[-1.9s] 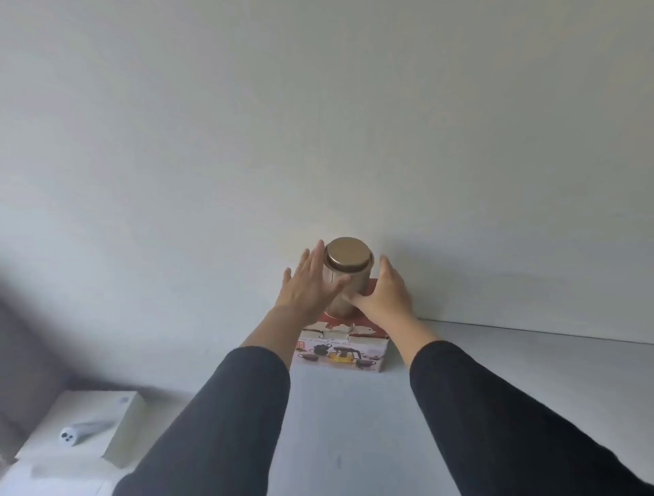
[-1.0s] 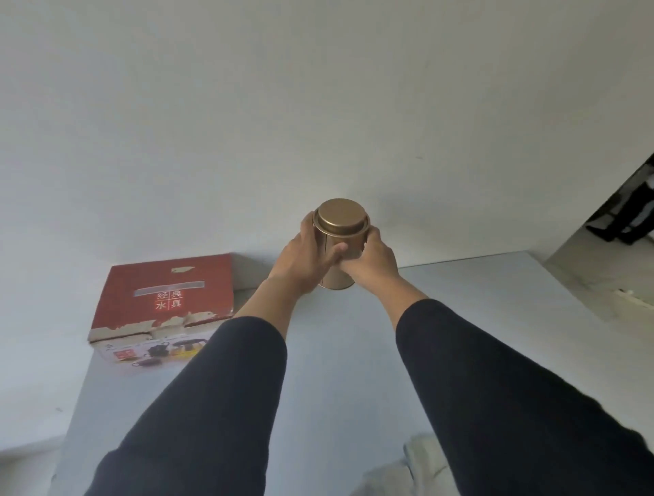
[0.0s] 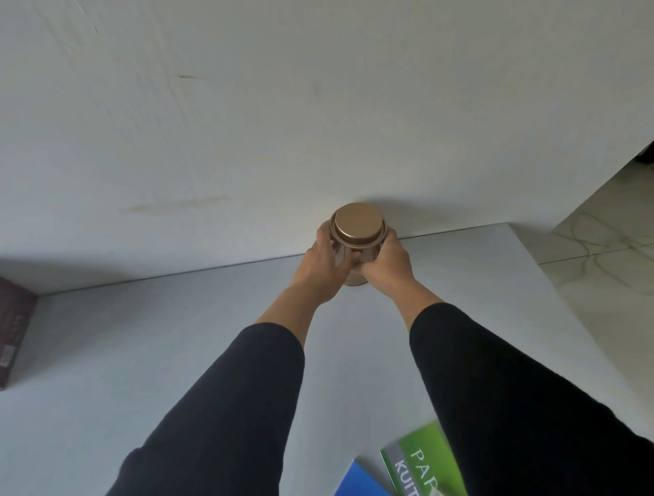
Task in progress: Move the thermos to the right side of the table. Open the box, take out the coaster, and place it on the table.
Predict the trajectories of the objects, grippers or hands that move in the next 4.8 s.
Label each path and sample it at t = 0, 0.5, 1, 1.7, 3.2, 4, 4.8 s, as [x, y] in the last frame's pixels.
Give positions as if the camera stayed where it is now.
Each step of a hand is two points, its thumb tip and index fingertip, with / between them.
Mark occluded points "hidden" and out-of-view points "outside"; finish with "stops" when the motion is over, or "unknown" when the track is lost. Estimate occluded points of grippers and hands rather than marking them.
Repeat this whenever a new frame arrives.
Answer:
red cardboard tea set box: [14, 329] [14, 329] [14, 329] outside outside outside outside
left hand: [358, 249]/[335, 219] [346, 263]/[314, 231] [145, 263]/[103, 228] outside outside outside outside
right hand: [349, 258]/[375, 227] [351, 273]/[383, 261] [192, 275]/[254, 247] outside outside outside outside

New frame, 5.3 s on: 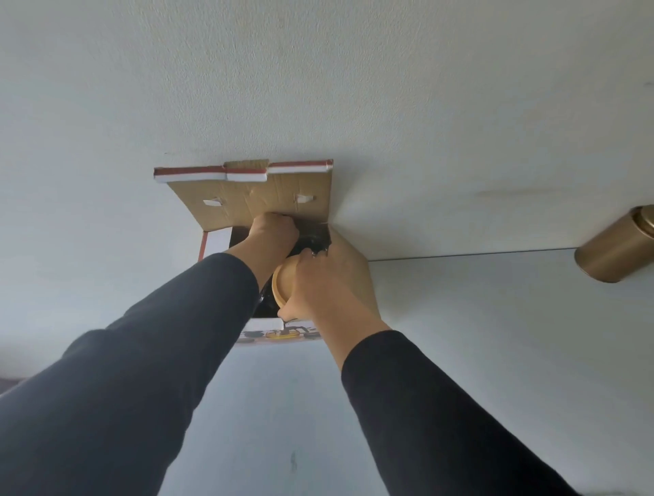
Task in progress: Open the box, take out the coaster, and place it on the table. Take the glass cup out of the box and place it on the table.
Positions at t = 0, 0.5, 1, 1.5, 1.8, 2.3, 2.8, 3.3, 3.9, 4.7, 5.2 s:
round wooden coaster: [297, 283] [294, 275] [408, 279] [558, 301] [543, 285] [511, 274] [510, 273] [518, 274] stops
round striped wooden coaster: hidden [264, 227] [326, 248] [472, 280] [475, 282] [457, 273] stops
left hand: [278, 242]/[279, 238] [253, 211]/[256, 202] [302, 237]/[300, 238] [449, 282]/[458, 286] [457, 285]/[461, 287] [482, 274]/[432, 252] [487, 289]/[438, 248] [453, 275]/[408, 236] [280, 342]/[275, 313] [247, 246]/[252, 190] [261, 248]/[250, 205]
right hand: [278, 309]/[301, 257] [271, 302]/[300, 245] [382, 306]/[416, 243] [541, 324]/[565, 268] [530, 305]/[548, 258] [502, 291]/[516, 251] [502, 294]/[510, 245] [489, 274]/[497, 230] [331, 332]/[343, 315] [305, 296]/[321, 264] [293, 301]/[316, 266]

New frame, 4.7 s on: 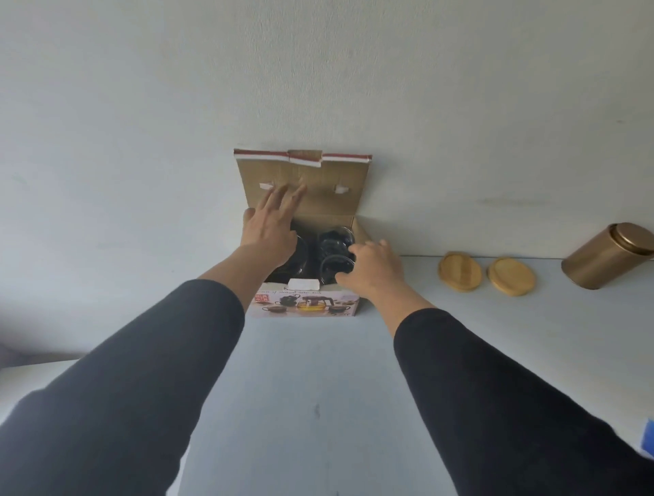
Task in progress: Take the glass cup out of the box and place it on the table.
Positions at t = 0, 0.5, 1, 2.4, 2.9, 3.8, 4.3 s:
red cardboard tea set box: [305, 264] [302, 262] [302, 263] [346, 269] [333, 266] [329, 274] [308, 258]
glass cup with black handle: [336, 270] [333, 272] [340, 248] [537, 320] [540, 317] [543, 325] [543, 325]
left hand: [292, 226]/[302, 180] [300, 231]/[295, 194] [304, 233]/[300, 197] [378, 282]/[354, 237] [372, 275]/[348, 249] [325, 256]/[342, 222] [311, 196]/[327, 147]
right hand: [338, 270]/[351, 247] [324, 277]/[343, 251] [320, 264]/[348, 226] [516, 326]/[547, 312] [522, 324]/[551, 307] [455, 296]/[465, 261] [341, 260]/[345, 244]

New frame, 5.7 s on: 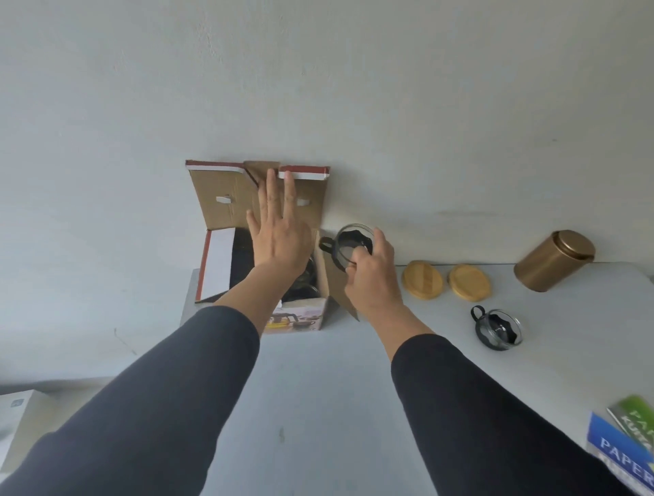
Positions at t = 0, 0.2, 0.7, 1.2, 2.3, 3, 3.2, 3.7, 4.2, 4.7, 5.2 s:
red cardboard tea set box: [263, 274] [268, 275] [271, 285] [273, 286] [274, 283] [267, 276] [264, 277] [266, 278] [266, 277] [267, 288] [267, 288]
glass cup with black handle: [354, 246] [402, 279] [452, 327] [446, 333] stops
glass cup with black handle: hidden hidden hidden hidden [299, 278] [299, 278] [299, 278] [296, 274] [294, 268] [383, 279] [498, 363]
left hand: [295, 219]/[285, 169] [323, 240]/[292, 194] [347, 308]/[312, 275] [342, 326]/[316, 286] [262, 244]/[264, 195] [283, 244]/[300, 222] [283, 243]/[294, 222] [275, 239]/[292, 212] [262, 228]/[275, 192] [329, 330]/[304, 294] [453, 434]/[424, 384]
right hand: [355, 268]/[356, 261] [403, 301]/[403, 293] [451, 343]/[449, 339] [444, 348]/[443, 344] [310, 278]/[312, 266] [297, 285]/[298, 277] [296, 283]/[298, 277] [297, 288]/[298, 277] [271, 286]/[297, 257] [368, 301]/[400, 262] [494, 387]/[516, 348]

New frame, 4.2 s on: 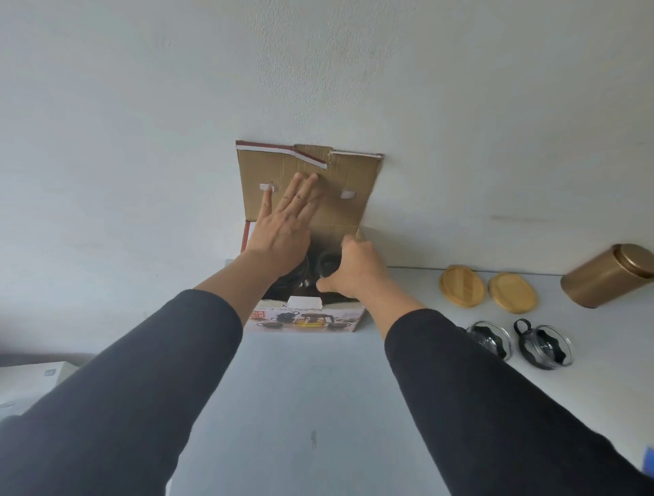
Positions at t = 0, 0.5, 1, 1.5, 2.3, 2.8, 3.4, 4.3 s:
glass cup with black handle: [332, 266] [433, 287] [552, 387] [568, 408] [584, 410] stops
left hand: [305, 223]/[321, 186] [373, 337]/[347, 296] [495, 456]/[464, 400] [486, 451]/[460, 397] [485, 448]/[455, 397] [383, 378]/[352, 335] [308, 316]/[297, 270] [284, 222]/[312, 168]
right hand: [312, 286]/[339, 255] [419, 311]/[455, 270] [548, 413]/[573, 372] [562, 413]/[581, 387] [575, 394]/[602, 372] [460, 350]/[468, 312] [370, 307]/[367, 286] [324, 275]/[330, 265]

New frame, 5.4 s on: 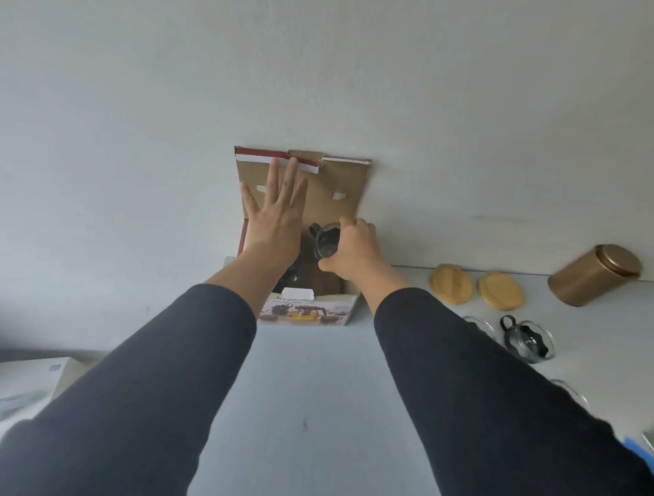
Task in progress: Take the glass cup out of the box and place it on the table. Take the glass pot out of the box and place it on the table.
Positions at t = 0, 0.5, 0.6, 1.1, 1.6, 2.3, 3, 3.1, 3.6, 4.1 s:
red cardboard tea set box: [301, 268] [295, 282] [301, 282] [301, 282] [301, 282] [301, 282] [301, 282] [301, 282] [299, 278] [300, 273]
glass cup with black handle: [330, 242] [439, 299] [454, 320] [499, 392] [494, 394] [492, 394] [504, 392] stops
glass pot with black lid: [289, 275] [289, 275] [289, 275] [289, 275] [289, 275] [289, 275] [289, 275] [289, 275] [289, 275] [281, 263]
left hand: [282, 220]/[303, 172] [338, 299]/[337, 247] [362, 332]/[351, 283] [464, 444]/[439, 387] [467, 443]/[441, 382] [465, 440]/[441, 379] [349, 352]/[322, 310] [330, 342]/[308, 299] [271, 274]/[280, 230] [272, 265]/[273, 209]
right hand: [320, 259]/[340, 222] [424, 321]/[453, 286] [443, 346]/[469, 304] [495, 416]/[511, 367] [490, 415]/[505, 368] [485, 416]/[499, 371] [395, 332]/[398, 308] [371, 322]/[374, 306] [333, 279]/[336, 261] [286, 284]/[301, 242]

